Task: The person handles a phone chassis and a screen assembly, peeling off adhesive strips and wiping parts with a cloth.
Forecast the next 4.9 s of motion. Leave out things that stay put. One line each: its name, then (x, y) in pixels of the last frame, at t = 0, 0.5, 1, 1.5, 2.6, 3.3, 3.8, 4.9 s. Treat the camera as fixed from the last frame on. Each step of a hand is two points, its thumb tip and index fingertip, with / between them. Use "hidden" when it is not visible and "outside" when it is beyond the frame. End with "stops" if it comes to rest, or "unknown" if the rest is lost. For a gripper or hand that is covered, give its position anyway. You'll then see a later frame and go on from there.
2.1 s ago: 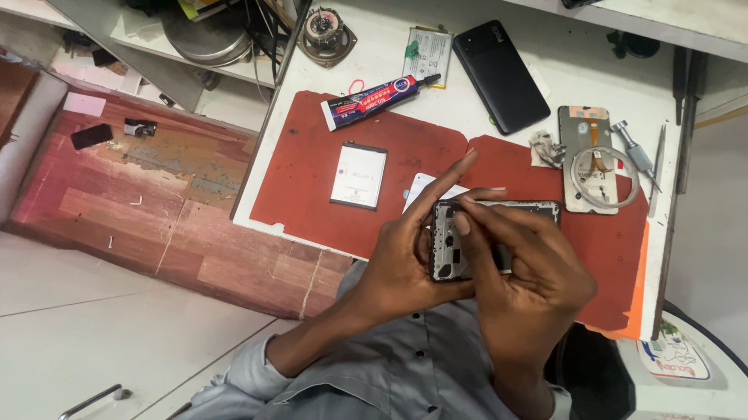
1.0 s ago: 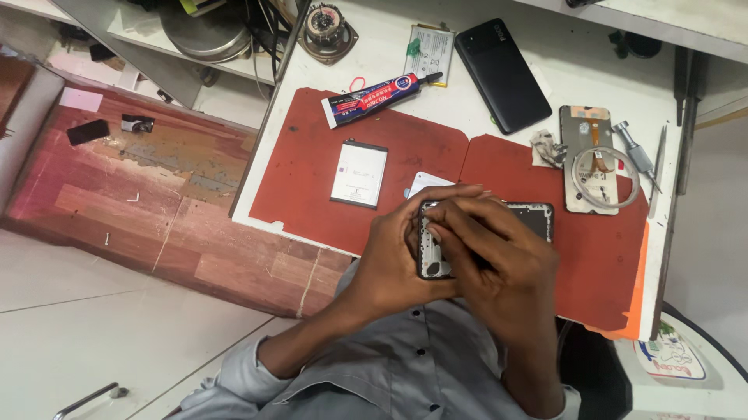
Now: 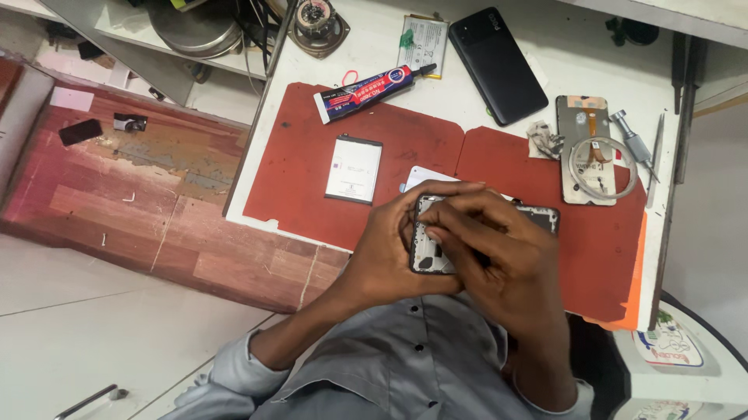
phone chassis with black and silver inside: (484, 238) (489, 240) (492, 247) (495, 243) (501, 247) (494, 248) (494, 238) (494, 242)
left hand: (463, 284)/(473, 190) (462, 287)/(476, 194) (467, 292)/(485, 196) (474, 286)/(485, 194) (474, 293)/(488, 196) (481, 296)/(481, 182) (478, 289)/(484, 177) (480, 289)/(480, 195)
right hand: (432, 226)/(431, 202) (439, 229)/(438, 201) (442, 246)/(437, 220) (446, 224)/(450, 202) (449, 223)/(455, 202) (448, 223)/(459, 202) (463, 219)/(472, 197) (449, 219)/(461, 197)

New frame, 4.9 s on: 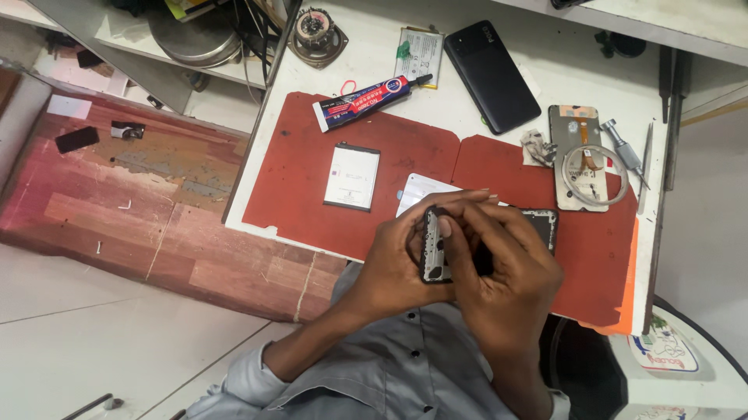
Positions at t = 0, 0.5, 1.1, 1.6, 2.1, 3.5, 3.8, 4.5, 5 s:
phone chassis with black and silver inside: (489, 246) (491, 247) (491, 246) (488, 245) (486, 248) (476, 231) (469, 239) (454, 285) (436, 247)
left hand: (475, 292)/(474, 201) (480, 293)/(480, 198) (483, 287)/(480, 198) (482, 289)/(478, 196) (477, 291)/(477, 199) (456, 277)/(464, 188) (457, 284)/(473, 199) (448, 279)/(483, 155) (413, 189)/(484, 246)
right hand: (444, 224)/(456, 202) (444, 226)/(456, 203) (443, 226)/(452, 203) (440, 226)/(452, 204) (439, 229)/(445, 207) (424, 259)/(421, 235) (432, 254)/(430, 232) (476, 245)/(473, 225) (489, 186)/(505, 165)

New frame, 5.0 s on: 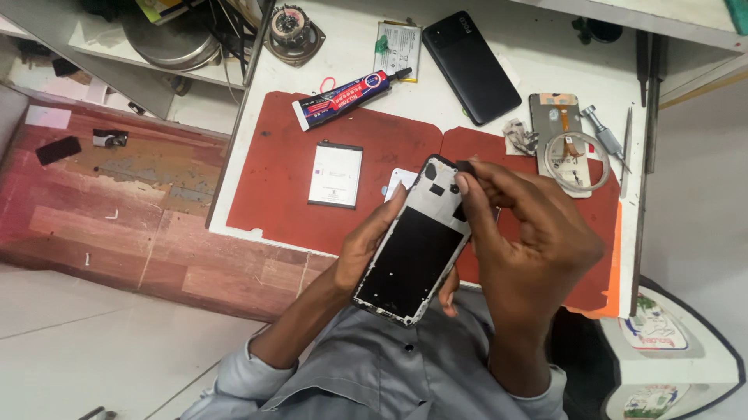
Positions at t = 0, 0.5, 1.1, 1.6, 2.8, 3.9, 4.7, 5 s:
phone chassis with black and silver inside: (418, 241) (422, 252) (426, 252) (417, 240) (416, 207) (420, 193) (429, 189) (423, 181)
small dark razor blade: (464, 167) (448, 169) hidden hidden hidden hidden hidden hidden
left hand: (392, 186)/(466, 238) (396, 194)/(462, 267) (405, 192)/(463, 266) (399, 182)/(466, 234) (387, 158)/(437, 177) (386, 143)/(438, 151) (392, 141)/(439, 141) (382, 131)/(439, 129)
right hand: (464, 179)/(478, 157) (453, 181)/(464, 161) (449, 188)/(456, 167) (429, 200)/(435, 178) (390, 246)/(385, 225) (394, 253)/(383, 232) (413, 252)/(394, 234) (471, 218)/(456, 205)

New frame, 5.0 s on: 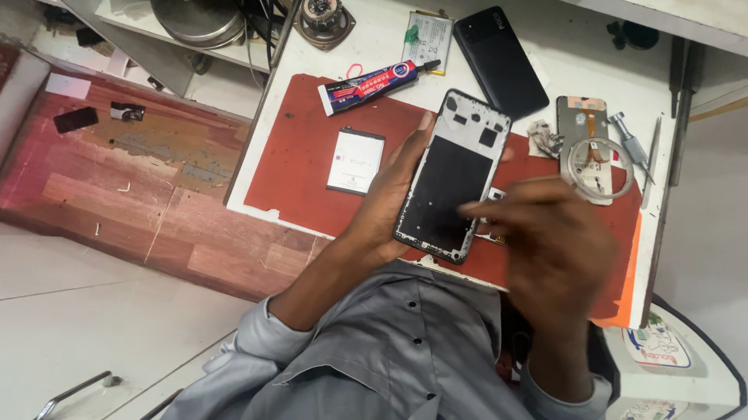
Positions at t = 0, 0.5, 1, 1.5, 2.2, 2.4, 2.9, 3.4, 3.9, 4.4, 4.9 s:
phone chassis with black and silver inside: (453, 176) (441, 159) (311, 134) (304, 137) (381, 192) (390, 205) (403, 209) (491, 276) (490, 206) (592, 149) (362, 151)
left hand: (419, 121)/(474, 125) (394, 101)/(467, 107) (260, 96)/(326, 85) (249, 100)/(325, 92) (334, 140)/(426, 145) (353, 158)/(425, 148) (369, 163)/(427, 144) (491, 218)/(510, 206) (441, 157)/(453, 137) (353, 108)/(346, 101) (375, 131)/(395, 117)
right hand: (501, 217)/(490, 202) outside (705, 248)/(704, 248) (606, 224)/(622, 207) (511, 190)/(544, 157) (434, 199)/(465, 156) (442, 204)/(464, 161) (550, 195)/(535, 190) (572, 214)/(558, 197) (637, 212)/(615, 192) (570, 184)/(540, 177)

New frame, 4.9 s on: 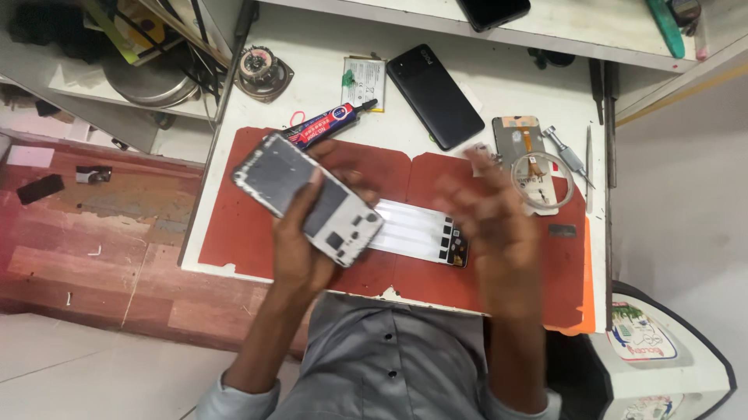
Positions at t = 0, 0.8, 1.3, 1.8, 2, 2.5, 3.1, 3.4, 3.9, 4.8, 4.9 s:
phone chassis with black and silver inside: (309, 198) (252, 167) (257, 157) (260, 186) (262, 185) (258, 184) (255, 183) (260, 188) (279, 204) (253, 201) (283, 209)
white-backed screen assembly: (414, 232) (414, 232) (414, 232) (414, 232) (414, 232) (414, 232) (414, 232) (414, 232) (405, 230) (548, 181) (544, 192)
thin translucent tape roll: (542, 181) (542, 181) (536, 179) (562, 161) (613, 107) (532, 149) (515, 160) stops
left hand: (316, 179)/(337, 161) (253, 144)/(272, 122) (280, 137)/(280, 127) (268, 160)/(290, 152) (268, 160)/(288, 149) (267, 158)/(285, 146) (264, 160)/(280, 148) (269, 164)/(286, 150) (276, 172)/(312, 170) (245, 169)/(284, 162) (282, 178)/(320, 176)
right hand: (496, 205)/(472, 201) (509, 180)/(523, 149) (538, 179)/(557, 145) (598, 163)/(593, 140) (614, 128)/(617, 112) (542, 161)/(557, 134) (527, 194)/(548, 168) (430, 273)/(444, 211) (418, 263)/(425, 196) (563, 206)/(559, 179) (564, 215)/(557, 184)

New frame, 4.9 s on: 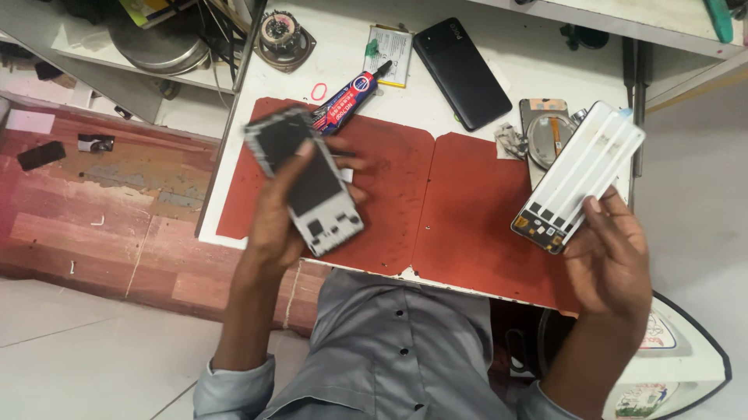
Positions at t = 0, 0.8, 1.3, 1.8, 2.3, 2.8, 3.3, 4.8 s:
phone chassis with black and silver inside: (304, 181) (376, 214) (367, 237) (394, 247) (386, 205) (390, 213) (435, 252) (440, 258)
white-backed screen assembly: (577, 177) (614, 197) (620, 196) (608, 198) (553, 194) (559, 196) (554, 185) (430, 180)
crumpled white wiping cloth: (510, 141) (510, 141) (510, 141) (510, 141) (510, 141) (510, 141) (510, 141) (555, 193)
left hand: (305, 147)/(342, 148) (391, 169)/(426, 197) (389, 194)/(415, 223) (421, 212)/(427, 243) (435, 237)/(432, 187) (428, 211)/(432, 186) (474, 267)/(502, 207) (413, 189)/(482, 181)
right hand: (593, 203)/(587, 171) (635, 221)/(625, 193) (642, 221)/(631, 201) (634, 221)/(619, 188) (580, 220)/(569, 190) (586, 221)/(577, 180) (579, 207)/(570, 190) (589, 187)/(604, 176)

